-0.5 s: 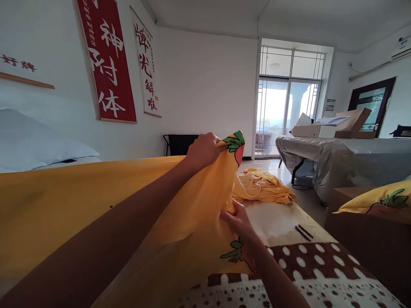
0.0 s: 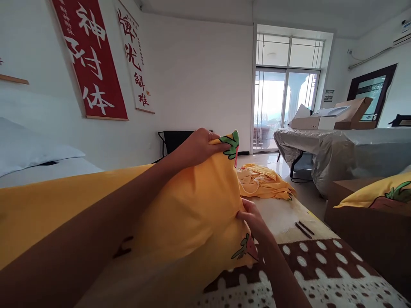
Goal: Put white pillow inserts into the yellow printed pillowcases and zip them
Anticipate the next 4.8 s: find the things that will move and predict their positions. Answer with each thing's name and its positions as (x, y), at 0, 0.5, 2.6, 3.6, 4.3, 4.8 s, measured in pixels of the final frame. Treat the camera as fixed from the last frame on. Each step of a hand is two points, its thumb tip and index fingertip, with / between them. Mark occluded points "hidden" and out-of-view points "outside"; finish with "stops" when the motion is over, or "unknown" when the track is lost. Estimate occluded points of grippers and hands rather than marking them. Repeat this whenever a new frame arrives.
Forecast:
yellow printed pillowcase with white pillow insert: (135, 240) (146, 250) (158, 239) (156, 237) (134, 246) (129, 246)
left hand: (230, 146)/(223, 154) (252, 157)/(238, 165) (237, 144)/(221, 140) (177, 186)/(168, 186) (177, 174)/(167, 179) (160, 177)/(153, 179)
right hand: (236, 214)/(231, 206) (240, 207)/(240, 204) (229, 214)/(227, 204) (237, 210)/(233, 205) (234, 213)/(230, 209) (219, 244)/(218, 246)

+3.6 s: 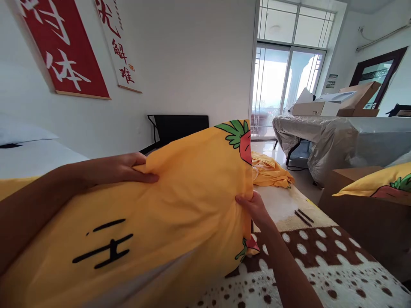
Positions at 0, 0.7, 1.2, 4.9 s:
yellow printed pillowcase with white pillow insert: (138, 240) (106, 254) (102, 251) (113, 236)
left hand: (164, 176)/(153, 176) (163, 160)/(152, 167) (142, 164)/(133, 166) (226, 220)/(232, 216)
right hand: (238, 202)/(232, 196) (233, 204)/(228, 200) (217, 238)/(216, 240) (235, 218)/(233, 211)

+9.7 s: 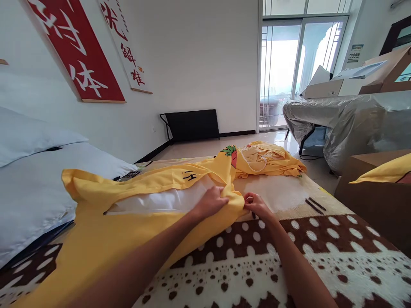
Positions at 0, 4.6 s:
yellow printed pillowcase with white pillow insert: (151, 218) (171, 227)
left hand: (228, 198)/(229, 198) (106, 287)/(115, 281)
right hand: (240, 206)/(242, 203) (245, 222)/(247, 226)

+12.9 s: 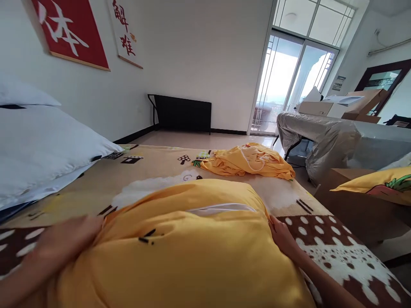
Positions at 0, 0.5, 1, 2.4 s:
yellow printed pillowcase with white pillow insert: (189, 244) (196, 241) (205, 237) (197, 240)
right hand: (267, 220)/(264, 224) (238, 193)/(233, 185) (242, 205)/(234, 201) (249, 198)/(242, 195)

